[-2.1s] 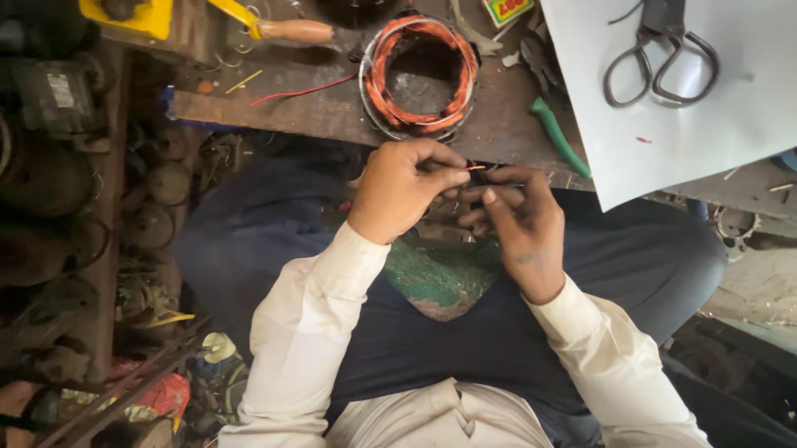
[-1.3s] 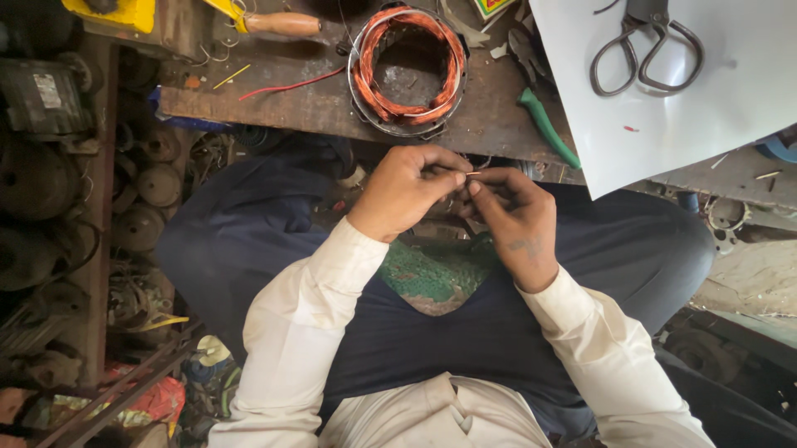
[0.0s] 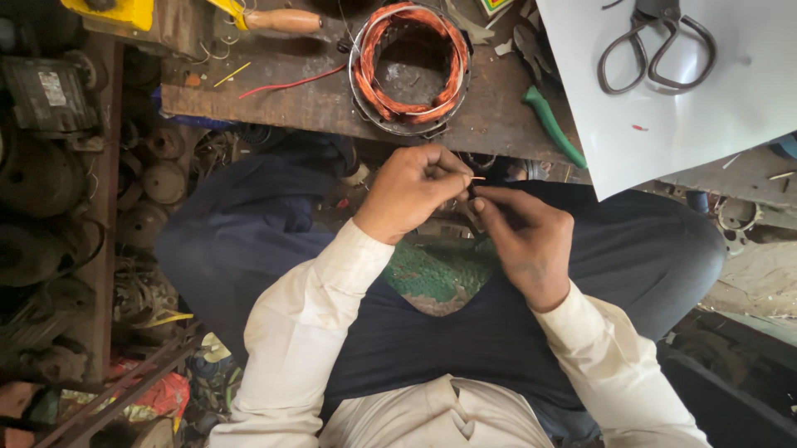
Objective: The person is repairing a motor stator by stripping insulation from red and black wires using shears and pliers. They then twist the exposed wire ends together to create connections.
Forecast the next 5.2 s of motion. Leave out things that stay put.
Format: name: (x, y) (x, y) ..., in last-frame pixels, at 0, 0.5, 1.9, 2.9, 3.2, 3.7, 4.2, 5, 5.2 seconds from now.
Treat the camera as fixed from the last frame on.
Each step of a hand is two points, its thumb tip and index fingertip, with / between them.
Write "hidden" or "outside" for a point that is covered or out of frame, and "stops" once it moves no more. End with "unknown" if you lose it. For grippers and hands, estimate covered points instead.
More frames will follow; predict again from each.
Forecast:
left hand: (465, 180)/(466, 178) (463, 180)/(460, 175) (460, 180)/(461, 171) (461, 177)/(463, 170) (463, 167)/(467, 161) (467, 171)/(472, 165) (464, 170)/(464, 164) stops
right hand: (480, 202)/(482, 187) (489, 179)/(492, 169) (480, 176)/(484, 173) (483, 175)/(489, 169) (477, 180)/(483, 172) (482, 170)/(482, 167) (487, 162)/(494, 160) (485, 173)/(492, 158) (480, 178)/(482, 170)

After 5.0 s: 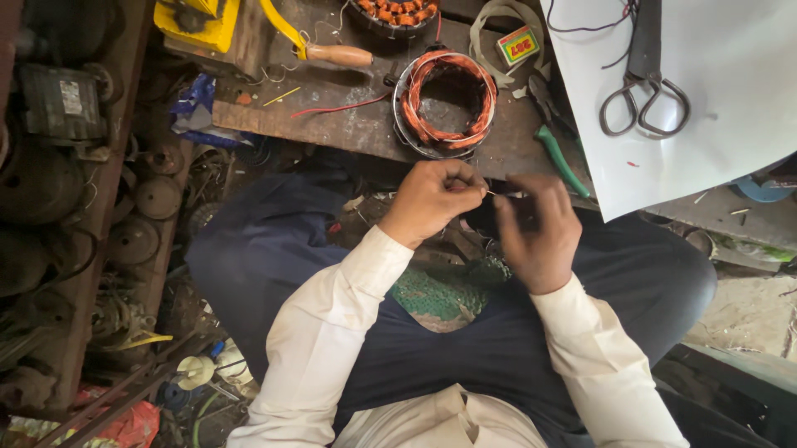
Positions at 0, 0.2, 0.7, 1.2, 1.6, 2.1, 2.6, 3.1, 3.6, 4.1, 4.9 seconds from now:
red lead wire: (486, 192) (489, 192) (491, 192) (490, 195) (481, 192) (492, 189) (491, 189) (490, 184) (493, 192) (476, 230) (501, 185)
left hand: (479, 195)/(481, 190) (479, 197)/(481, 191) (480, 196)/(483, 192) (482, 196)/(481, 192) (481, 198)/(480, 193) (482, 193)/(479, 190) (481, 193)/(482, 190) (482, 188)/(481, 186) (481, 190)/(479, 187) (483, 174)/(488, 175) (469, 176)/(493, 185)
right hand: (505, 195)/(511, 182) (500, 199)/(502, 193) (502, 200)/(509, 187) (507, 194)/(497, 193) (498, 194)/(499, 194) (497, 198)/(498, 194) (498, 195)/(502, 189) (497, 185)/(493, 194) (519, 176)/(501, 205) (457, 243)/(454, 217) (536, 156)/(517, 131)

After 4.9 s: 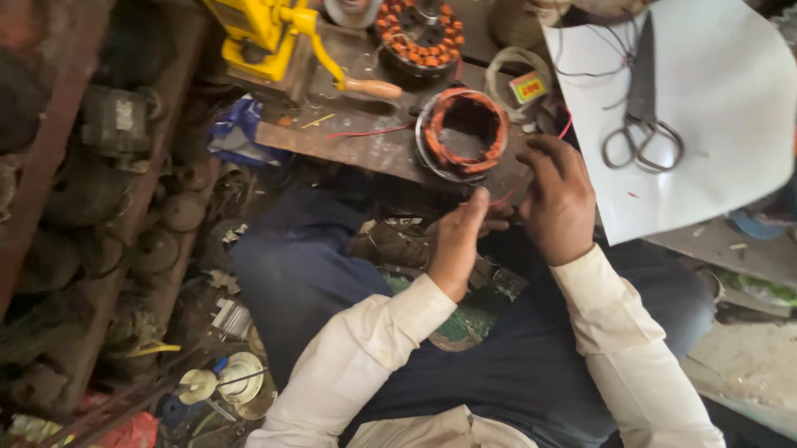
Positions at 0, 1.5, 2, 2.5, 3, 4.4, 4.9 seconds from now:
large metal shears: (641, 102) (735, 123) (701, 168) (610, 168) (569, 168) (668, 109) (635, 104)
red lead wire: (513, 193) (539, 168) stops
red lead wire: (371, 132) (358, 96) (661, 65) (590, 100) (596, 109) (403, 166) (362, 204)
left hand: (479, 198)/(500, 208) (335, 123)/(317, 129) (643, 67)/(646, 50) (556, 117)/(563, 106) (558, 115)/(573, 100) (416, 64)/(406, 70) (398, 118)/(387, 113)
right hand: (541, 181)/(524, 159) (686, 160)/(716, 117) (675, 244)/(648, 148) (554, 215)/(605, 144) (545, 217)/(582, 140) (629, 144)/(686, 117) (631, 142)/(665, 118)

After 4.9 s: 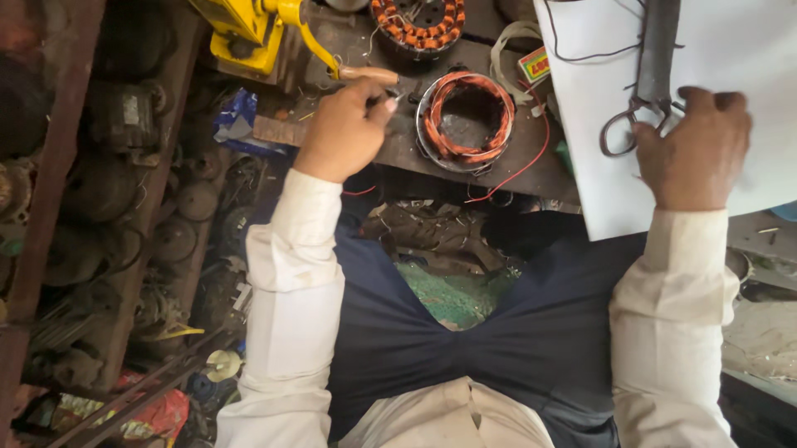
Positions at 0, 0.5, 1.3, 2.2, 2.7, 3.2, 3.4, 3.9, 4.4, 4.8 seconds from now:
red lead wire: (359, 193) (396, 186) (383, 149) (466, 158) (472, 197) (460, 195) (456, 191) (461, 195) stops
left hand: (393, 105)/(383, 100) (412, 105)/(406, 102) (398, 143)/(393, 143) (462, 159)/(470, 150) (464, 195)/(467, 185) (451, 199)/(455, 196) (450, 196)/(454, 194) (456, 197)/(457, 193) (458, 202)/(458, 198) (458, 202)/(464, 197)
right hand: (641, 123)/(679, 96) (488, 116)/(519, 85) (483, 139)/(484, 110) (501, 199)/(503, 189) (489, 214)/(490, 207) (478, 221)/(479, 220) (476, 220)/(478, 215) (474, 219)/(475, 211) stops

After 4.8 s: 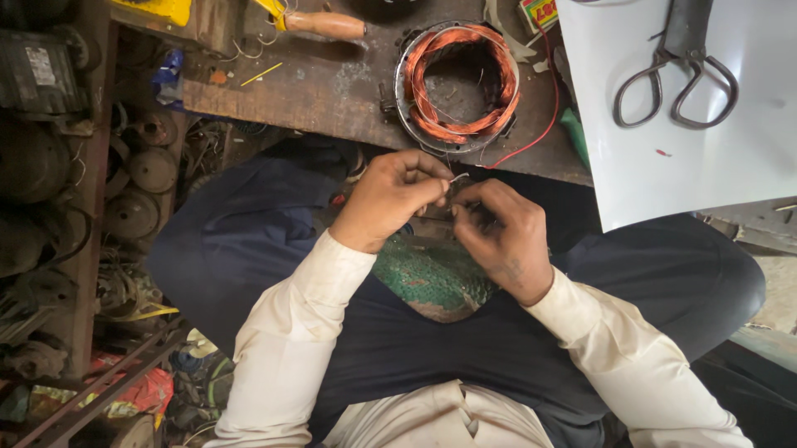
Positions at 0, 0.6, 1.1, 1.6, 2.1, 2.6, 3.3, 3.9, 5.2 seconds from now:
right hand: (459, 213)/(464, 199) (462, 209)/(464, 197) (460, 178)/(462, 167) (465, 184)/(466, 169) (471, 172)/(473, 159) (475, 176)/(478, 162) (476, 180)/(479, 168) (478, 175)/(483, 161) (469, 181)/(478, 173)

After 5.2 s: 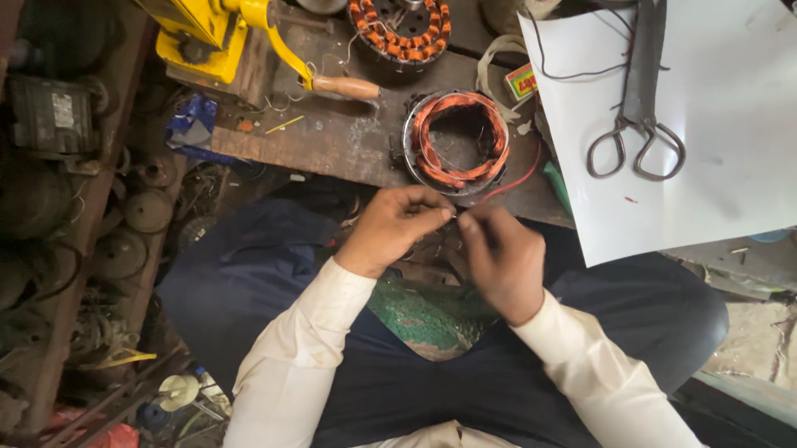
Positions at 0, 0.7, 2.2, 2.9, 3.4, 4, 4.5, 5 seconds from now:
red lead wire: (453, 214) (449, 211) (452, 212) (452, 208) (450, 208) (432, 206) (476, 241) hidden
long black wire: (590, 73) (590, 73) (590, 73) (590, 73) (590, 73) (590, 73) (575, 75) (627, 97)
left hand: (446, 215)/(451, 214) (444, 210)/(447, 212) (446, 209)/(446, 213) (445, 210)/(448, 210) (444, 211)/(446, 209) (424, 216)/(433, 201) (440, 204)/(463, 192) (565, 82)/(586, 49)
right hand: (463, 221)/(471, 214) (475, 220)/(471, 216) (478, 219)/(475, 225) (464, 203)/(472, 201) (459, 202)/(465, 197) (619, 95)/(616, 83) (589, 88)/(594, 80) (593, 105)/(601, 97)

